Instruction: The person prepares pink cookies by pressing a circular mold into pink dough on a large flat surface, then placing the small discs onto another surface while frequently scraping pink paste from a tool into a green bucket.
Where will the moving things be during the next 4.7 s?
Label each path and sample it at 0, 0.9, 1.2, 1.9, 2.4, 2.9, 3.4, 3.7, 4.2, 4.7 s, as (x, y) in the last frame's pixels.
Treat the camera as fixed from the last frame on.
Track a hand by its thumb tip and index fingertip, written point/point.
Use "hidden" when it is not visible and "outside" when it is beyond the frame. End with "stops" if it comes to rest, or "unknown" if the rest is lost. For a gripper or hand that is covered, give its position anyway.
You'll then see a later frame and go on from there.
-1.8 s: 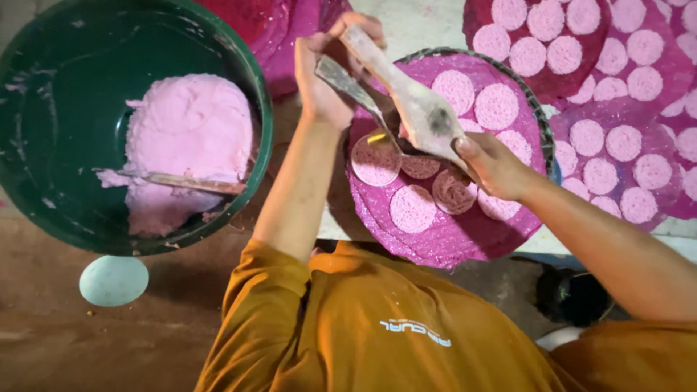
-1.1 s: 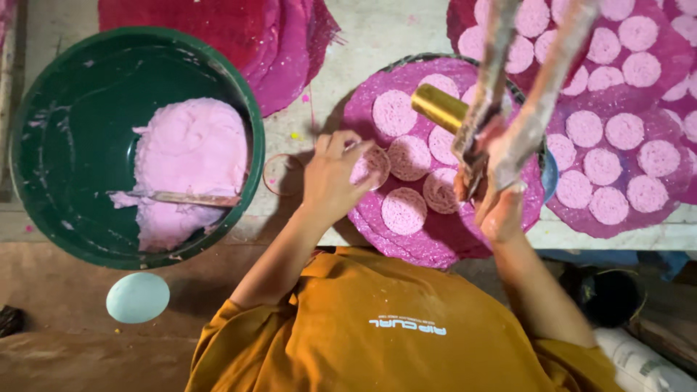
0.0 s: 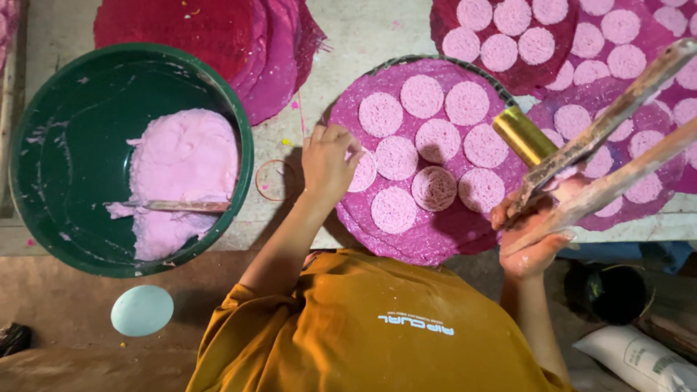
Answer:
wooden dough press with brass nozzle: (566, 180) (552, 175) (537, 168) (289, 61) (281, 79) stops
white ring mold: (356, 170) (357, 169) (359, 166) (293, 211) (322, 209) stops
pink mesh sheet with ten dough discs: (425, 160) (425, 160) (425, 160) (425, 160) (425, 160) (443, 178) (454, 167) (459, 171) (457, 106) outside
left hand: (361, 155)/(357, 151) (363, 197)/(344, 129) (365, 196)/(344, 130) (307, 231)/(278, 187) (337, 190)/(338, 170) (375, 147)/(371, 131) (390, 127)/(392, 99) (401, 128)/(418, 112) (393, 42)/(423, 14) outside
right hand: (573, 247)/(522, 200) (561, 243)/(515, 200) (549, 232)/(508, 182) (290, 96)/(304, 67) (537, 148)/(550, 129) (555, 208)/(566, 204) (564, 196)/(575, 197) (565, 184)/(576, 186) (611, 74)/(619, 79) outside

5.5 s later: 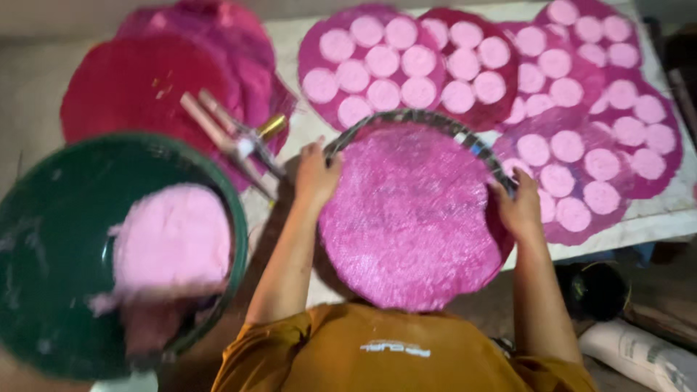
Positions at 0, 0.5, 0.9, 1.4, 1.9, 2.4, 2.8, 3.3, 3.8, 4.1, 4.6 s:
wooden dough press with brass nozzle: (244, 145) (244, 145) (247, 138) (363, 116) (370, 231) (332, 228) (343, 212) (346, 220) (340, 202) (348, 199) (412, 182)
white ring mold: (291, 277) (278, 281) (271, 287) (302, 271) (306, 270) (311, 268) stops
round basket tray lined with pink mesh: (416, 207) (359, 244) stops
left hand: (339, 156)/(321, 136) (279, 267)/(276, 249) (259, 273)/(253, 265) (281, 268)/(276, 263) (215, 226)/(263, 208) (193, 244)/(222, 240) (219, 219)/(244, 219) (221, 225)/(244, 230) (217, 200)/(242, 206) (264, 224)/(280, 212) (314, 289)/(313, 265)
right hand: (491, 183)/(512, 167) (351, 186)/(355, 156) (251, 170)/(264, 143) (355, 170)/(346, 180) (402, 244)/(399, 268) (344, 237)/(381, 262) (351, 226)/(372, 233) (357, 229)/(382, 247) (353, 214)/(371, 219) (366, 215)/(383, 233) (441, 237)/(408, 237)

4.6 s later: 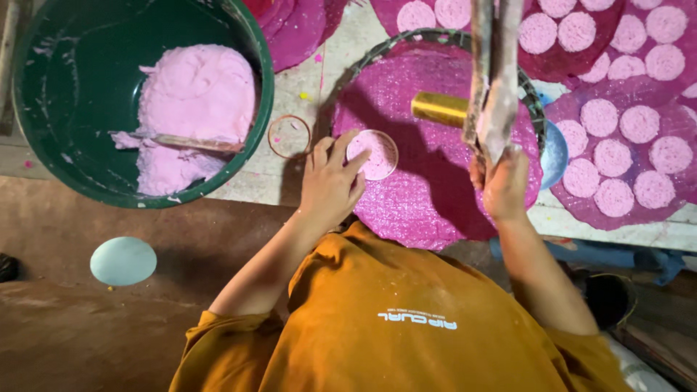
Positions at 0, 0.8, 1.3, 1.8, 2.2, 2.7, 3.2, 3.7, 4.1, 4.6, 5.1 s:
wooden dough press with brass nozzle: (488, 109) (551, 151) (488, 173) (418, 348) (156, 205) outside outside (8, 92) (37, 110) (71, 109) (57, 96)
white ring mold: (372, 155) (366, 165) (313, 56) stops
flat wooden spatula: (191, 143) (191, 143) (191, 143) (191, 143) (191, 143) (124, 110) (165, 116) (166, 102) (54, 67) (93, 83) (101, 84)
left hand: (360, 179)/(367, 155) (379, 186)/(346, 124) (447, 201)/(475, 160) (379, 335)/(406, 300) (99, 237)/(130, 201) (26, 108)/outside (18, 96)/outside (40, 104)/outside (82, 117)/(23, 62) (110, 117)/(54, 67) (106, 110)/(20, 57)
right hand: (521, 155)/(472, 156) (570, 191)/(521, 185) (520, 225)/(512, 207) (481, 370)/(477, 309) (271, 128)/(288, 121) (159, 132)/(150, 107) (184, 127)/(155, 108) (189, 92)/(180, 93) (49, 113)/(38, 102) (68, 122)/(67, 113) (79, 116)/(68, 98)

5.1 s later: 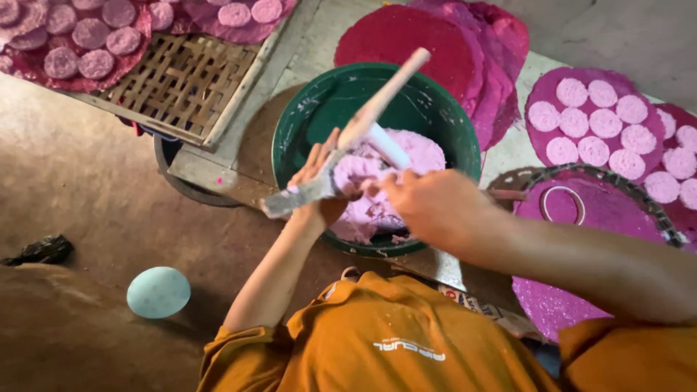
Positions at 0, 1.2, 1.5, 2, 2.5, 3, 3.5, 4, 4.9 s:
wooden dough press with brass nozzle: (343, 163) (349, 148) (347, 174) (349, 159) (330, 112) (367, 122) (510, 274) (584, 299) outside
flat wooden spatula: (457, 193) (419, 162) (455, 196) (452, 179) (384, 168) (391, 214) stops
left hand: (365, 182)/(343, 134) (354, 162)/(335, 114) (357, 191)/(350, 160) (370, 176)/(364, 129) (345, 138)/(330, 110) (368, 170)/(370, 146) (489, 284)/(500, 271) (556, 311)/(573, 286) (498, 269)/(507, 239)
right hand: (407, 199)/(398, 183) (418, 167)/(403, 162) (396, 209)/(386, 194) (388, 191)/(376, 173) (395, 188)/(388, 169) (421, 178)/(414, 147) (589, 350)/(639, 331) (631, 378)/(618, 270) outside/(652, 332)

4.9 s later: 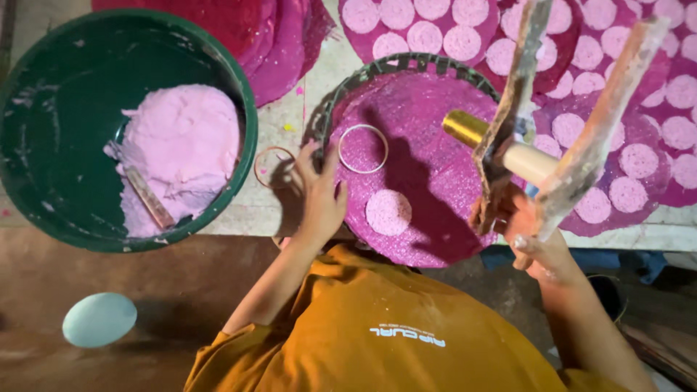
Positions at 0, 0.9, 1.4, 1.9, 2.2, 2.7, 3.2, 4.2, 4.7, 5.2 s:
wooden dough press with brass nozzle: (523, 161) (417, 186) (412, 130) (407, 134) (396, 118) (410, 129) (404, 119) (530, 134) (439, 101) (425, 101)
white ring mold: (363, 149) (363, 149) (363, 149) (363, 149) (363, 149) (363, 149) (363, 149) (402, 122) (401, 133) (401, 133)
left hand: (345, 184)/(335, 150) (308, 129)/(356, 76) (298, 76)/(324, 62) (311, 78)/(326, 81) (294, 52)/(318, 54) (316, 63)/(337, 67) (308, 38)/(342, 44) (404, 147)/(407, 83) (341, 21)/(368, 34) (338, 43)/(354, 54)
right hand: (517, 243)/(488, 191) (489, 195)/(439, 226) (466, 138)/(468, 175) (455, 148)/(464, 191) (440, 135)/(447, 170) (450, 143)/(451, 183) (450, 137)/(440, 173) (587, 181)/(523, 168) (481, 112)/(477, 167) (458, 110)/(477, 153)

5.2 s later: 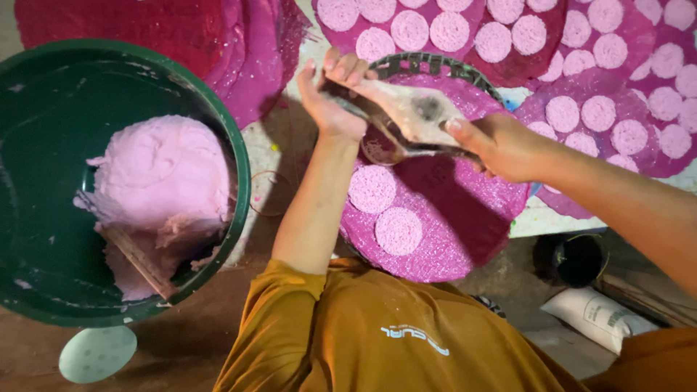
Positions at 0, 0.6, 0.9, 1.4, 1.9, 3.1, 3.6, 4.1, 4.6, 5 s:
wooden dough press with brass nozzle: (414, 118) (403, 116) (407, 101) (413, 113) (556, 179) outside (115, 343) outside outside outside
white ring mold: (384, 143) (384, 143) (384, 143) (384, 143) (397, 147) (418, 64) stops
flat wooden spatula: (136, 261) (136, 261) (136, 261) (136, 261) (136, 261) (136, 261) (136, 261) (125, 231) (120, 206) (113, 265)
left hand: (310, 61)/(329, 72) (306, 48)/(322, 62) (311, 35)/(325, 49) (301, 48)/(339, 41) (417, 170)/(388, 112) outside/(430, 380) outside/(73, 351) outside outside outside
right hand: (451, 125)/(473, 165) (438, 122)/(452, 161) (445, 110)/(454, 136) (457, 135)/(441, 142) (586, 230)/(528, 210) outside/(497, 385) (243, 236)/(238, 226) (127, 237)/(120, 210) (139, 208)/(125, 200) (130, 271)/(118, 261)

